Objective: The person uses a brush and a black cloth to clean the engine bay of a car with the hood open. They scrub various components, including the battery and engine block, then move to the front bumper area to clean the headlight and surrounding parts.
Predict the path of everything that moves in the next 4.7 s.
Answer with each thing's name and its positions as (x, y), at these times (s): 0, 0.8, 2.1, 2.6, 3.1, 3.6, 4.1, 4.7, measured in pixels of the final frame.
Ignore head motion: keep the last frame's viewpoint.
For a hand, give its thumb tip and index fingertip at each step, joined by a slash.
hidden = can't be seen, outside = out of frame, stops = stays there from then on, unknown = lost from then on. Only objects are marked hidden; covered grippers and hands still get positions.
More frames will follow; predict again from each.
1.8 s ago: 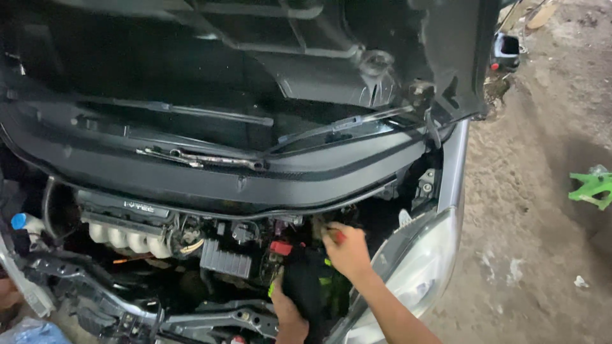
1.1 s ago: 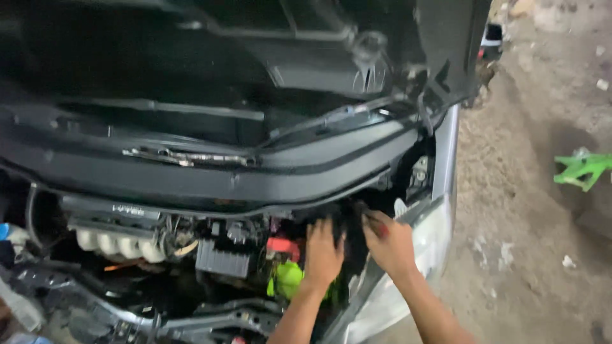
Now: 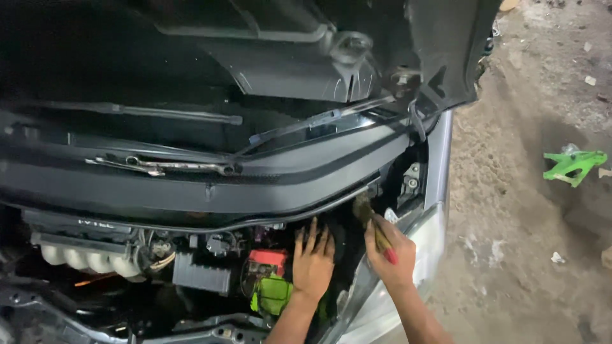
black cloth: (330, 244) (298, 240) (325, 240) (329, 239) (320, 244) (320, 242) (325, 248) (327, 264)
left hand: (332, 254)/(331, 233) (308, 240)/(286, 242) (349, 245)/(347, 242) (336, 255)/(340, 249) (340, 249)/(340, 244) (344, 245)/(344, 240) (337, 256)/(346, 249) (336, 301)/(341, 275)

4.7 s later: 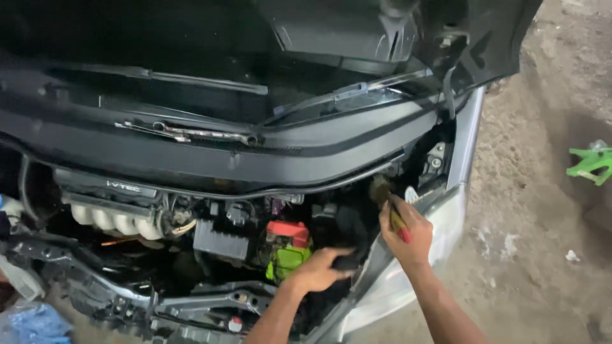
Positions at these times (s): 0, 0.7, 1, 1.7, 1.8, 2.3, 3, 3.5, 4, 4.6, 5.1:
paintbrush with red-tipped handle: (391, 210) (393, 210) (394, 210) (379, 216) (363, 231) (326, 298) (266, 319) (273, 310) (267, 325) (266, 327) (282, 320)
black cloth: (346, 239) (342, 264) (348, 279) (328, 283) (324, 283) (218, 319) (245, 288) (238, 288) (223, 286) (229, 285) (228, 287)
left hand: (354, 274)/(360, 250) (381, 274)/(358, 270) (374, 266)/(364, 266) (341, 303)/(333, 308) (323, 295)/(320, 305) (202, 332)/(192, 316) (232, 325)/(240, 289) (211, 322)/(238, 294) (217, 318)/(222, 283) (209, 313)/(228, 277) (209, 318)/(226, 280)
right hand: (387, 205)/(389, 197) (390, 205)/(392, 202) (391, 205)/(394, 200) (371, 210)/(372, 213) (354, 227)/(365, 241) (319, 304)/(324, 306) (261, 339)/(258, 319) (268, 329)/(268, 310) (266, 337)/(267, 304) (260, 336)/(261, 320) (274, 331)/(276, 322)

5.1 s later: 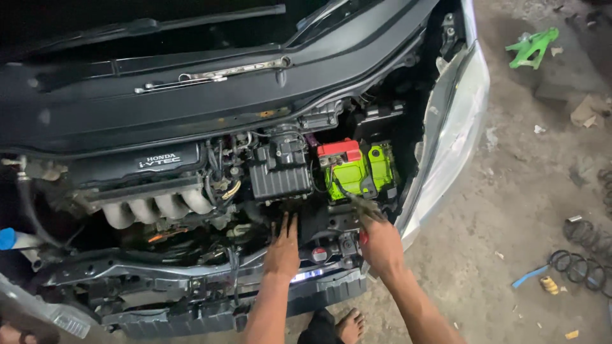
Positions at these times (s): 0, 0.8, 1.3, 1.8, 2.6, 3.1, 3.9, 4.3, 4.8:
paintbrush with red-tipped handle: (365, 222) (319, 217) (358, 240) (358, 255) (336, 255) (326, 254) (440, 266) (447, 271) (436, 266)
black cloth: (298, 222) (267, 232) (285, 223) (291, 221) (285, 222) (288, 223) (358, 207) (353, 206) (346, 225)
left hand: (292, 256)/(294, 217) (271, 273)/(261, 238) (299, 252)/(299, 221) (303, 255)/(296, 221) (295, 245)/(294, 220) (290, 240)/(286, 217) (357, 241)/(353, 213) (339, 222)/(346, 216) (347, 254)/(353, 245)
right hand: (363, 234)/(360, 227) (318, 221)/(311, 215) (358, 262)/(350, 231) (353, 255)/(356, 243) (336, 249)/(333, 248) (327, 276)/(320, 252) (432, 264)/(434, 253) (442, 268)/(440, 258) (430, 264)/(429, 254)

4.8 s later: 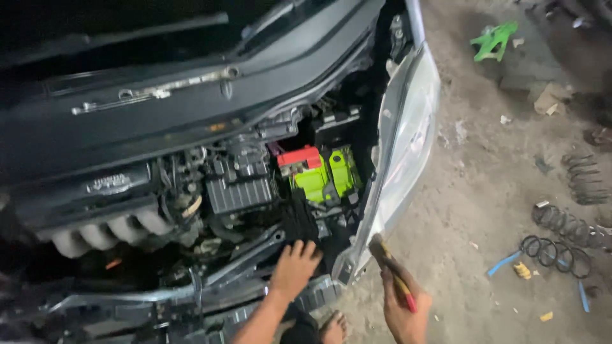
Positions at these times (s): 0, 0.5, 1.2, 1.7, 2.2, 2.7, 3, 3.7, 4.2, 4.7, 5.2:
paintbrush with red-tipped handle: (393, 273) (412, 277) (379, 275) (382, 278) (378, 274) (379, 280) (383, 280) (332, 270) (209, 276) (216, 273) (216, 274)
black cloth: (311, 234) (276, 231) (290, 215) (306, 227) (273, 231) (265, 241) (219, 266) (228, 249) (167, 272) (169, 265) (174, 257)
left hand: (312, 264)/(318, 254) (285, 257)/(293, 238) (295, 232)/(300, 224) (312, 255)/(325, 242) (290, 262)/(293, 248) (281, 270)/(294, 256) (237, 289)/(244, 271) (228, 280)/(229, 264) (160, 295)/(166, 271) (160, 294)/(166, 264) (167, 290)/(180, 262)
right hand: (386, 271)/(387, 261) (407, 275)/(405, 266) (373, 272)/(370, 264) (377, 272)/(373, 267) (372, 271)/(369, 266) (374, 278)/(372, 270) (375, 276)/(373, 267) (325, 270)/(326, 262) (206, 283)/(207, 275) (209, 285)/(213, 275) (210, 278)/(213, 287)

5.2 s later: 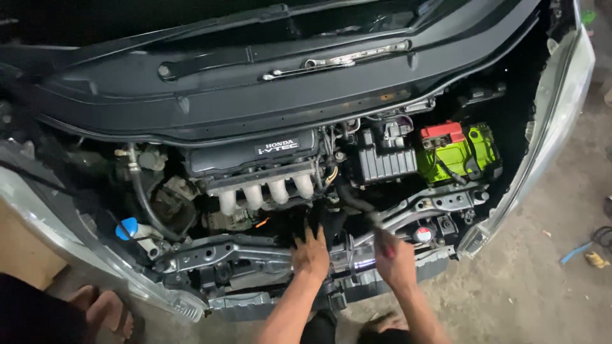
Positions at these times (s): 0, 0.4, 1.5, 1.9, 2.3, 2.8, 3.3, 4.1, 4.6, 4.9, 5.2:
paintbrush with red-tipped handle: (382, 235) (377, 237) (380, 256) (383, 261) (379, 265) (373, 269) (429, 286) (461, 291) (458, 300) (454, 305) (442, 302)
black cloth: (316, 222) (314, 224) (321, 221) (322, 218) (322, 218) (321, 218) (391, 216) (352, 231) (363, 232) (369, 231) (373, 254)
left hand: (315, 251)/(320, 227) (328, 266)/(321, 228) (319, 239)/(323, 226) (321, 236)/(323, 228) (320, 240)/(323, 228) (332, 234)/(322, 230) (390, 242)/(389, 236) (363, 277)/(357, 269) (369, 249)/(376, 235) (380, 254)/(382, 236) (371, 286)/(371, 271)
right hand: (377, 238)/(378, 247) (374, 243)/(380, 254) (389, 272)/(383, 268) (385, 274)/(383, 269) (385, 286)/(375, 274) (379, 289)/(376, 287) (429, 281)/(422, 278) (459, 285)/(452, 280) (458, 292)/(451, 288) (452, 297)/(444, 291) (439, 296)/(433, 288)

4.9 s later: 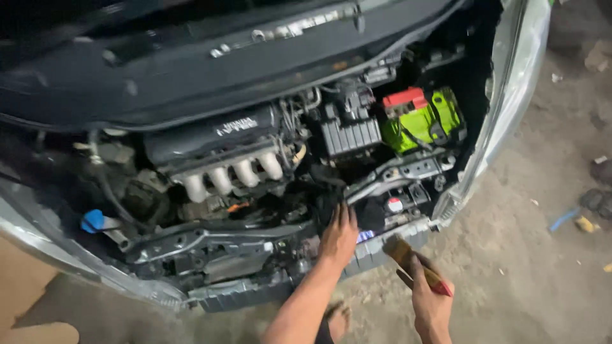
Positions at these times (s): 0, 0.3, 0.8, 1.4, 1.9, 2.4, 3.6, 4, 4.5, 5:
paintbrush with red-tipped handle: (418, 266) (404, 263) (310, 238) (270, 250) (293, 262) (255, 265) (262, 226) (256, 219) (233, 256) (314, 291)
black cloth: (339, 205) (339, 225) (190, 213) (221, 238) (217, 238) (215, 236) (210, 231) (214, 232) (207, 237) (269, 244)
left hand: (351, 227)/(352, 210) (338, 257)/(339, 242) (204, 244)/(202, 235) (203, 254)/(223, 232) (201, 256)/(212, 230) (195, 251)/(212, 236) (195, 249)/(210, 233) (198, 249)/(210, 233) (199, 249)/(211, 232) (281, 254)/(292, 234)
right hand: (415, 258)/(409, 254) (399, 256)/(395, 251) (305, 251)/(304, 234) (271, 270)/(266, 247) (290, 277)/(286, 280) (249, 271)/(255, 254) (262, 235)/(265, 240) (254, 234)/(253, 229) (233, 262)/(232, 252) (307, 285)/(309, 281)

